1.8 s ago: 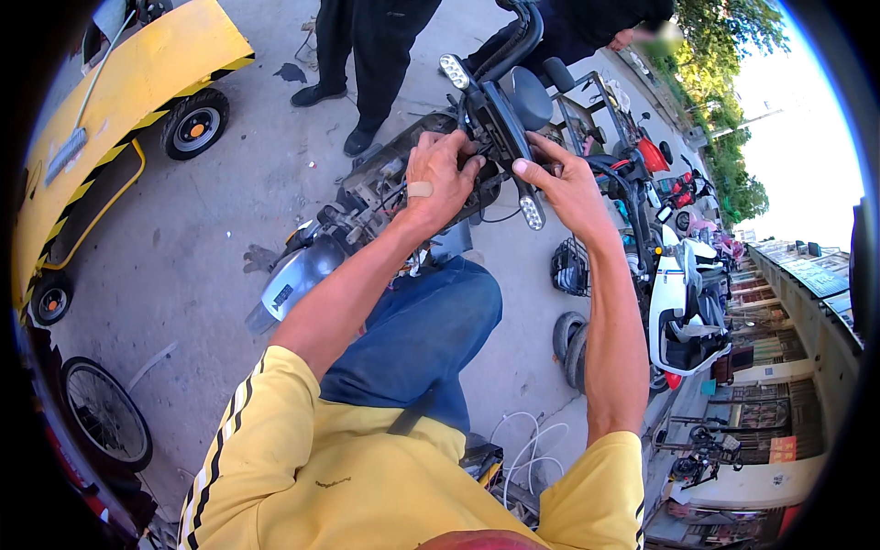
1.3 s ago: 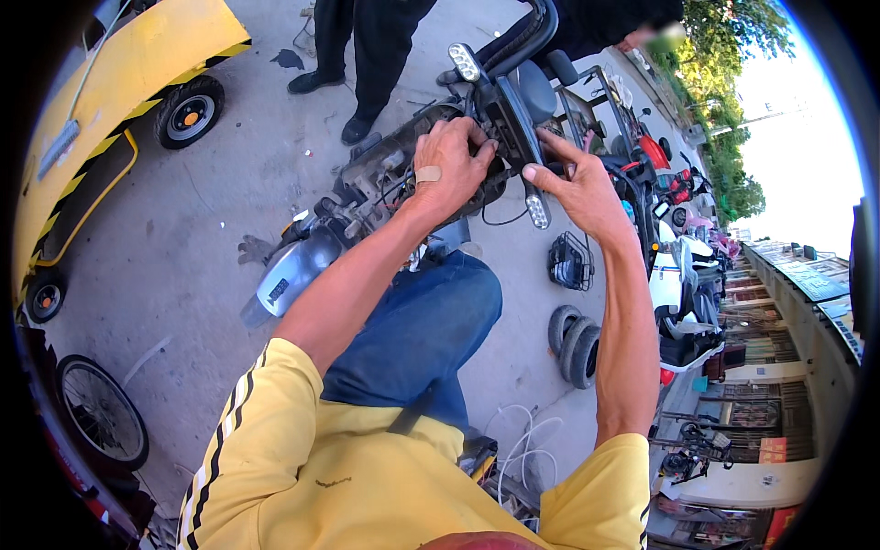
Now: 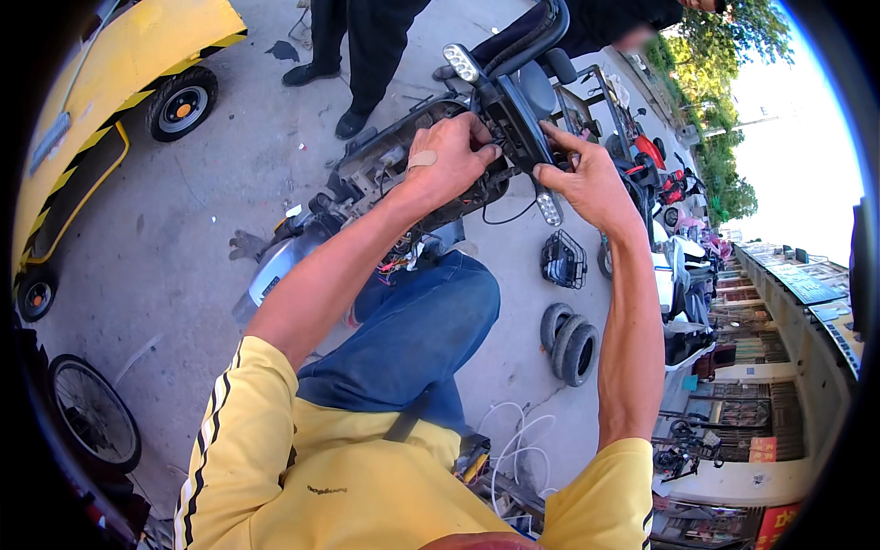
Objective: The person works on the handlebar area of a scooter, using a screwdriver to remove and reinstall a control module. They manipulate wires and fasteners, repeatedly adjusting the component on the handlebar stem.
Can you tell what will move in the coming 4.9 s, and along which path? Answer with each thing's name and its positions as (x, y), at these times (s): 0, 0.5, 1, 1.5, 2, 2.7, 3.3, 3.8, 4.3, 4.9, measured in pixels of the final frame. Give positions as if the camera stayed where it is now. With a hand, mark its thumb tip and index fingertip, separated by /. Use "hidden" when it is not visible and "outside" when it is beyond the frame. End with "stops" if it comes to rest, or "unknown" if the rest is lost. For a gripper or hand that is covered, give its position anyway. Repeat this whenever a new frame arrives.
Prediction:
black scooter display module with turn signals: (518, 124) (513, 128) (513, 127) (515, 128) (516, 131) (518, 126) (507, 125) (534, 132) (548, 129) (549, 128)
left hand: (492, 153)/(478, 137) (492, 148)/(478, 133) (484, 95)/(468, 84) (506, 74)/(498, 86) (517, 77)/(506, 84) (307, 217)/(306, 211) (274, 292)/(266, 281) (362, 236)/(359, 229) (527, 139)/(520, 135) (524, 131)/(518, 131)
right hand: (541, 167)/(542, 126) (531, 176)/(543, 135) (534, 179)/(537, 134) (534, 177)/(542, 131) (525, 180)/(542, 134) (517, 167)/(541, 132) (508, 165)/(538, 133) (528, 177)/(560, 144) (546, 168)/(559, 145) (546, 168)/(564, 149)

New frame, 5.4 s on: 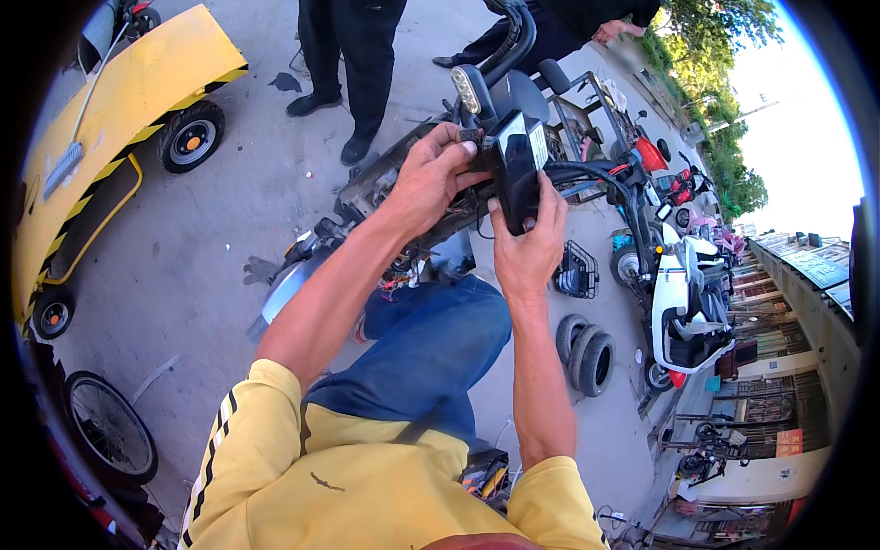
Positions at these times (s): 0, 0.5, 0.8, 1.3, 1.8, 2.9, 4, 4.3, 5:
black scooter display module with turn signals: (514, 165) (522, 142) (516, 152) (507, 215) (478, 287) (454, 283) stops
left hand: (472, 142)/(476, 139) (460, 140)/(456, 142) (465, 162)/(458, 164) (474, 182)/(468, 179) (457, 261)/(456, 247) (427, 279)/(446, 265) (448, 272)/(467, 269) (448, 276)/(467, 274) (433, 280)/(450, 275)
right hand: (495, 203)/(544, 172) (517, 189)/(550, 163) (509, 197)/(546, 166) (474, 246)/(485, 234) (459, 292)/(455, 276) (436, 295)/(436, 280) (439, 297)/(437, 283) (440, 297)/(439, 283) (445, 285)/(441, 276)

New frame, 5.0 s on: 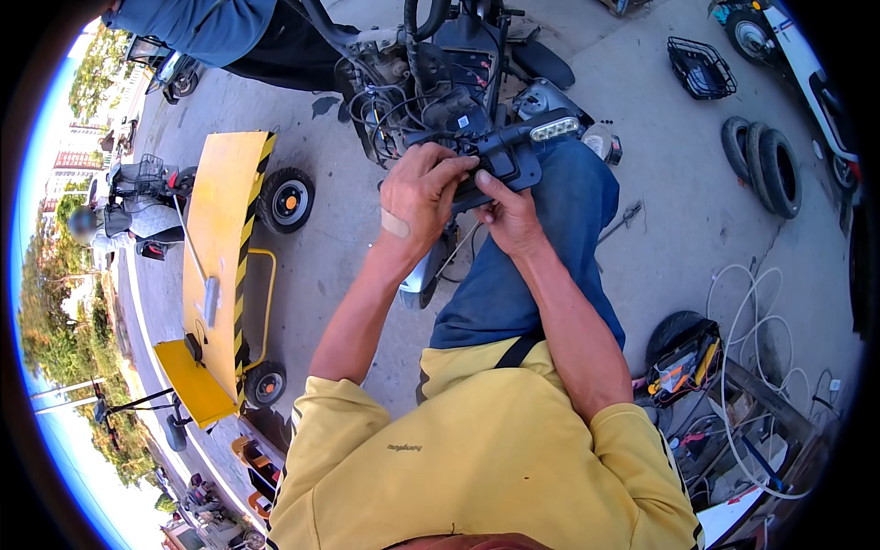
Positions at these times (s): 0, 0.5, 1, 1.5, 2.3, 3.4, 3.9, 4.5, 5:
left hand: (455, 180)/(467, 163) (466, 180)/(457, 164) (474, 190)/(461, 165) (469, 194)/(454, 175) (457, 192)/(452, 183) (458, 176)/(450, 171) (470, 171)/(464, 162) (464, 163)/(459, 156) (468, 171)/(462, 165)
right hand: (480, 174)/(477, 166) (484, 167)/(484, 161) (504, 159)/(491, 153) (513, 166)/(492, 151) (495, 184)/(486, 159) (498, 166)/(489, 152) (506, 153)/(490, 150) (512, 155)/(492, 154) (499, 160)/(490, 156)

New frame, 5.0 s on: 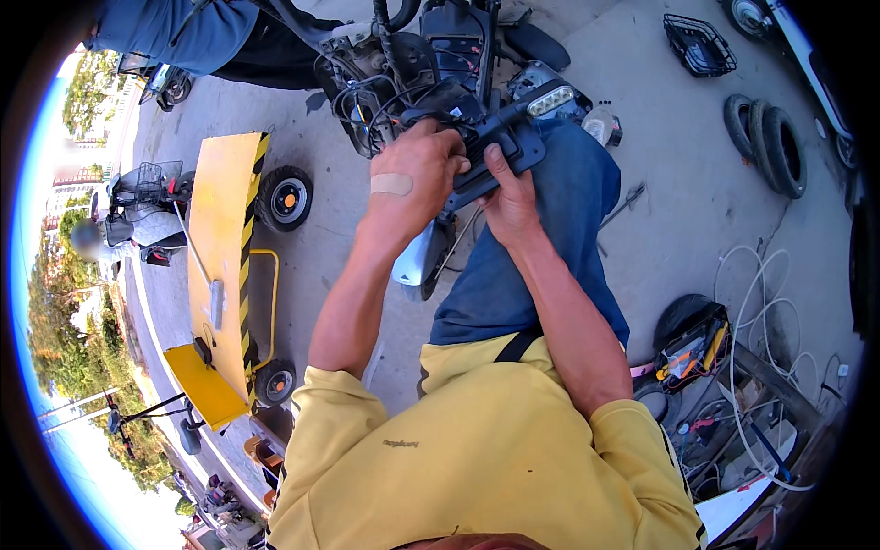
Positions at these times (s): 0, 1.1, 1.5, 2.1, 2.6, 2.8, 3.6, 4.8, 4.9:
black scooter display module with turn signals: (488, 151) (487, 159) (493, 159) (482, 160) (480, 157) (479, 153) (481, 132) outside outside
left hand: (456, 162)/(450, 156) (466, 188)/(449, 157) (467, 186)/(446, 165) (465, 177)/(444, 162) (460, 181)/(443, 172) (466, 177)/(444, 166) (454, 191)/(417, 142) (367, 50)/(355, 54) (372, 49)/(364, 54)
right hand: (488, 148)/(479, 144) (498, 167)/(485, 140) (485, 166)/(488, 145) (471, 162)/(475, 152) (464, 159)/(469, 151) (468, 155)/(471, 148) (474, 161)/(486, 120) (320, 6)/outside (336, 0)/outside

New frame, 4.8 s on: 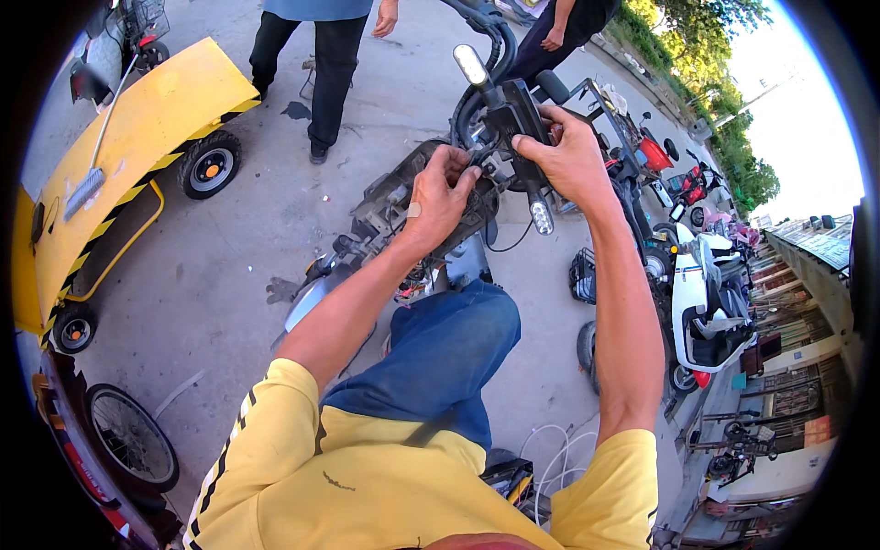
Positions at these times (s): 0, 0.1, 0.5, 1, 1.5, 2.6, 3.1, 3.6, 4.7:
black scooter display module with turn signals: (514, 129) (515, 132) (510, 137) (502, 138) (486, 143) (499, 148) (507, 147) (506, 146) (496, 148)
left hand: (475, 171)/(465, 163) (476, 173)/(467, 169) (472, 172)/(466, 170) (470, 171)/(459, 165) (476, 179)/(470, 171) (473, 120)/(478, 126) (473, 118)/(480, 128) (471, 117)/(481, 134) (496, 161)/(488, 160)
right hand: (520, 141)/(531, 114) (520, 144)/(533, 119) (517, 145)/(531, 123) (504, 147)/(516, 131) (484, 157)/(510, 130) (498, 172)/(516, 142) (520, 176)/(530, 147) (521, 179)/(529, 145) (513, 183)/(520, 146)

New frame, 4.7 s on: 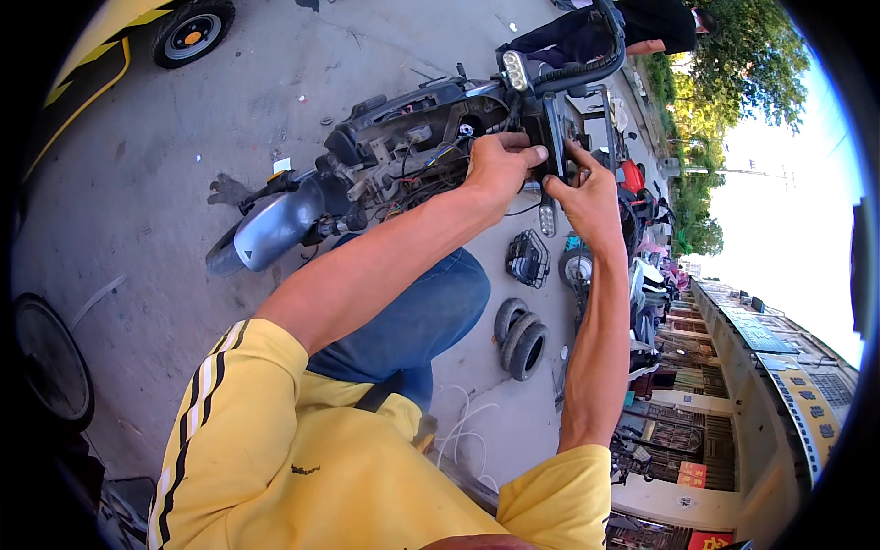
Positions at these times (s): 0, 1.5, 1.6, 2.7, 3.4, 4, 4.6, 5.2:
black scooter display module with turn signals: (546, 137) (546, 138) (546, 135) (548, 143) (562, 179) (473, 281) (458, 278) (453, 287)
long thin screwdriver: hidden hidden hidden hidden hidden (426, 303) (460, 334) (489, 359)
left hand: (545, 152)/(527, 142) (539, 157)/(540, 145) (540, 159)/(542, 145) (513, 159)/(499, 150) (535, 177)/(536, 163) (455, 284)/(488, 263) (439, 297)/(465, 265) (431, 301)/(451, 269)
right hand: (551, 180)/(566, 145) (535, 176)/(572, 148) (532, 176)/(573, 147) (541, 177)/(574, 150) (542, 215)/(570, 191) (486, 291)/(468, 269) (487, 297)/(462, 264) (552, 378)/(545, 372)

